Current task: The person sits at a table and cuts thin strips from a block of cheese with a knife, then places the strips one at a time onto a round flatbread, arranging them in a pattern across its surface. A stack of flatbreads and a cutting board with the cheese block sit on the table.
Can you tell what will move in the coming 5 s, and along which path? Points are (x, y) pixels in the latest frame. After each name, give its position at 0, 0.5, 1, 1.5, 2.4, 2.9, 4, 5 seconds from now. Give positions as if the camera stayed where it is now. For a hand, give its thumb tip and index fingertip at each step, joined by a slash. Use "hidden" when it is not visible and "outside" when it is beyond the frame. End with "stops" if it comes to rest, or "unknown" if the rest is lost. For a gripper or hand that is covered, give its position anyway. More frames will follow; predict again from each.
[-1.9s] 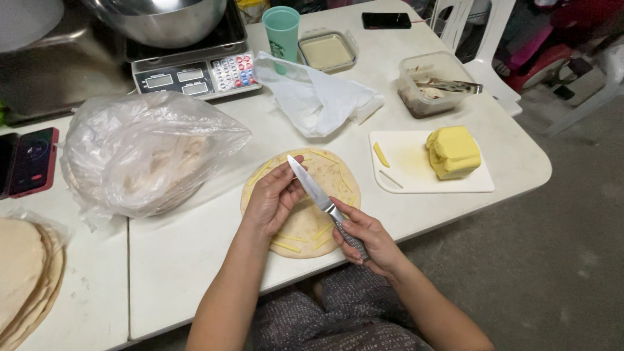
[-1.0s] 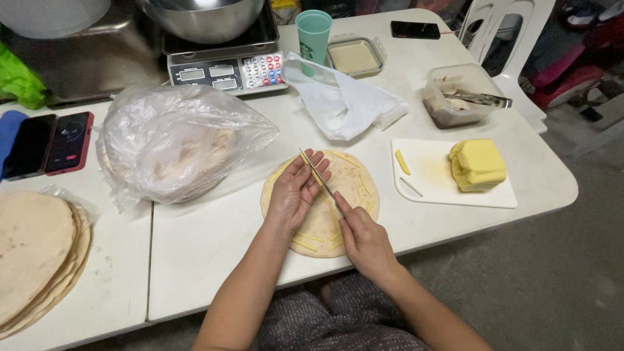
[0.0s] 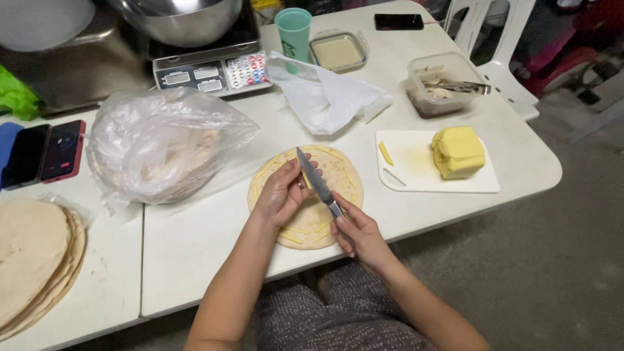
steel kitchen knife: (328, 199) (369, 179) (383, 173) (385, 175) (386, 175) (388, 174) (320, 181) (371, 174)
thin cheese strip: (306, 179) (316, 162) (324, 156) (328, 170) (325, 164) (324, 158) hidden (309, 156)
thin cheese strip: hidden hidden hidden hidden hidden hidden (303, 155) (286, 159)
left hand: (296, 165)/(305, 161) (310, 160)/(312, 157) (313, 162)/(317, 153) (317, 174)/(324, 166) (318, 167)/(319, 164) (317, 163)/(317, 157) (299, 153)/(301, 138) (286, 160)/(290, 151)
right hand: (338, 220)/(333, 195) (379, 196)/(374, 173) (391, 189)/(385, 168) (393, 190)/(387, 169) (394, 192)/(389, 170) (397, 192)/(392, 170) (330, 206)/(323, 177) (373, 198)/(377, 172)

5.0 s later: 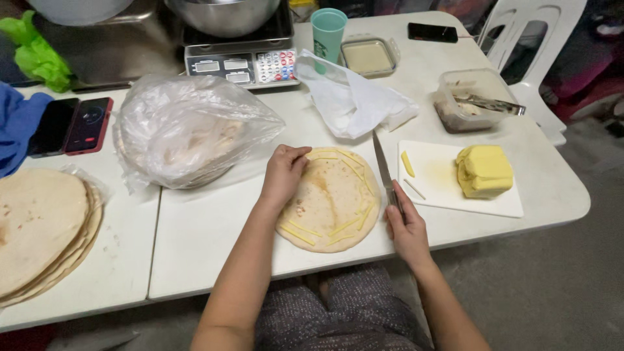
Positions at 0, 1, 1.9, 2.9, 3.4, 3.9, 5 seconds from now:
steel kitchen knife: (388, 183) (389, 186) (378, 187) (365, 194) (348, 199) (362, 197) (372, 191)
thin cheese strip: (303, 159) (302, 169) (297, 171) hidden hidden hidden (296, 170)
thin cheese strip: hidden hidden hidden hidden hidden (309, 175) (278, 196)
left hand: (303, 160)/(309, 152) (303, 174)/(304, 171) (298, 175)/(297, 173) (309, 157)/(316, 150) (319, 160)/(326, 158) (305, 163)/(308, 160) (280, 187)/(277, 188)
right hand: (388, 208)/(394, 182) (391, 211)/(395, 185) (383, 209)/(385, 184) (374, 215)/(371, 189) (360, 216)/(352, 192) (372, 216)/(367, 192) (384, 210)/(376, 187)

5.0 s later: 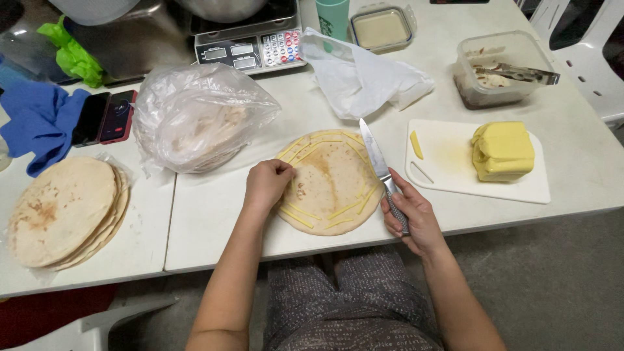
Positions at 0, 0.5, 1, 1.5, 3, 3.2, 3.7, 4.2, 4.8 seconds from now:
steel kitchen knife: (384, 175) (384, 175) (418, 175) (429, 174) (438, 182) (451, 179) (462, 172) (460, 172) (402, 185)
left hand: (291, 171)/(289, 172) (290, 173)/(286, 174) (295, 182)/(292, 177) (371, 192)/(371, 180) (406, 166)/(415, 148) (407, 162)/(417, 139) (294, 185)/(299, 183) (302, 194)/(299, 193) (320, 151)/(330, 138)
right hand: (395, 196)/(390, 171) (396, 195)/(390, 171) (424, 199)/(427, 174) (431, 195)/(438, 172) (441, 197)/(446, 175) (451, 198)/(459, 173) (461, 192)/(471, 168) (459, 192)/(468, 168) (410, 210)/(412, 182)

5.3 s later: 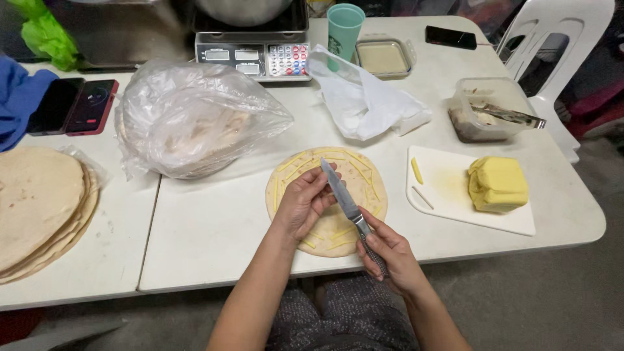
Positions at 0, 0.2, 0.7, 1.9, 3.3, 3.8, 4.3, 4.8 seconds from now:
steel kitchen knife: (356, 216) (358, 218) (359, 218) (344, 206) (373, 197) (374, 197) (373, 198) (363, 222)
thin cheese strip: hidden hidden (333, 194) (327, 175) (315, 202) (317, 221) (315, 226) (315, 226)
left hand: (323, 176)/(332, 169) (323, 175)/(330, 171) (322, 176)/(326, 170) (322, 173)/(322, 162) (312, 205)/(317, 200) (312, 224)/(317, 218) (311, 219)/(314, 215) (325, 186)/(333, 175)
right hand: (368, 237)/(360, 209) (372, 237)/(362, 211) (372, 238)/(362, 211) (351, 234)/(348, 203) (378, 219)/(378, 192) (379, 220)/(379, 193) (379, 221)/(380, 194) (381, 243)/(366, 215)

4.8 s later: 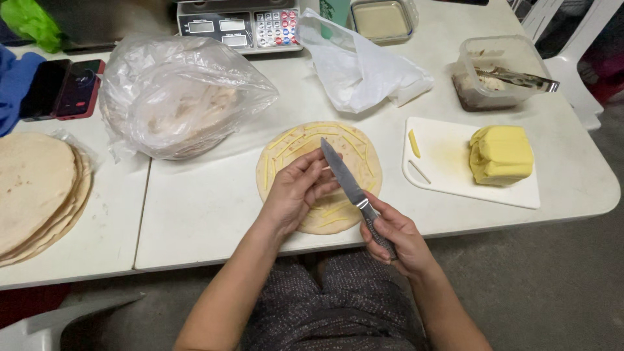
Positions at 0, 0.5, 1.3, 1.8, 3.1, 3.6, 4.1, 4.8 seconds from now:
steel kitchen knife: (360, 200) (377, 194) (404, 172) (437, 178) (426, 179) (440, 184) (438, 182) (382, 214)
thin cheese strip: hidden (332, 173) (347, 188) (339, 193) stops
short thick cheese slice: (413, 143) (413, 143) (413, 143) (413, 143) (413, 143) (427, 140) (432, 150) (435, 151)
left hand: (319, 164)/(328, 152) (328, 166)/(332, 165) (342, 193)/(341, 190) (333, 203)/(331, 194) (338, 186)/(336, 179) (384, 173)/(384, 158) (417, 148)/(419, 147) (347, 176)/(357, 161)
right hand: (378, 221)/(364, 193) (394, 211)/(381, 185) (413, 193)/(409, 167) (440, 199)/(444, 173) (427, 197)/(432, 172) (440, 198)/(446, 174) (438, 214)/(444, 187) (397, 240)/(388, 210)

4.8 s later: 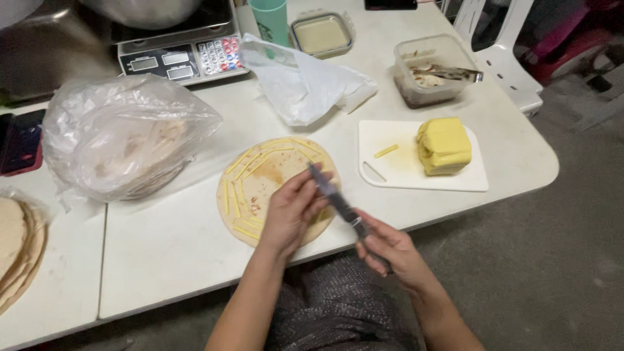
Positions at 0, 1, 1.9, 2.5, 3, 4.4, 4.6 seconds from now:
steel kitchen knife: (351, 217) (304, 226) (300, 219) (370, 170) (370, 169) (338, 194) (341, 192)
thin cheese strip: hidden (269, 199) (274, 195) (287, 151) (293, 152) hidden hidden
left hand: (309, 185)/(318, 170) (265, 201)/(268, 190) (272, 200)/(271, 184) (283, 157)/(284, 148) (286, 155)/(289, 149) (298, 157)/(305, 150) (302, 157)/(305, 152)
right hand: (369, 240)/(357, 212) (321, 252)/(311, 223) (318, 244)/(305, 219) (373, 192)/(377, 164) (375, 193)/(377, 167) (357, 213)/(341, 188) (361, 209)/(345, 186)

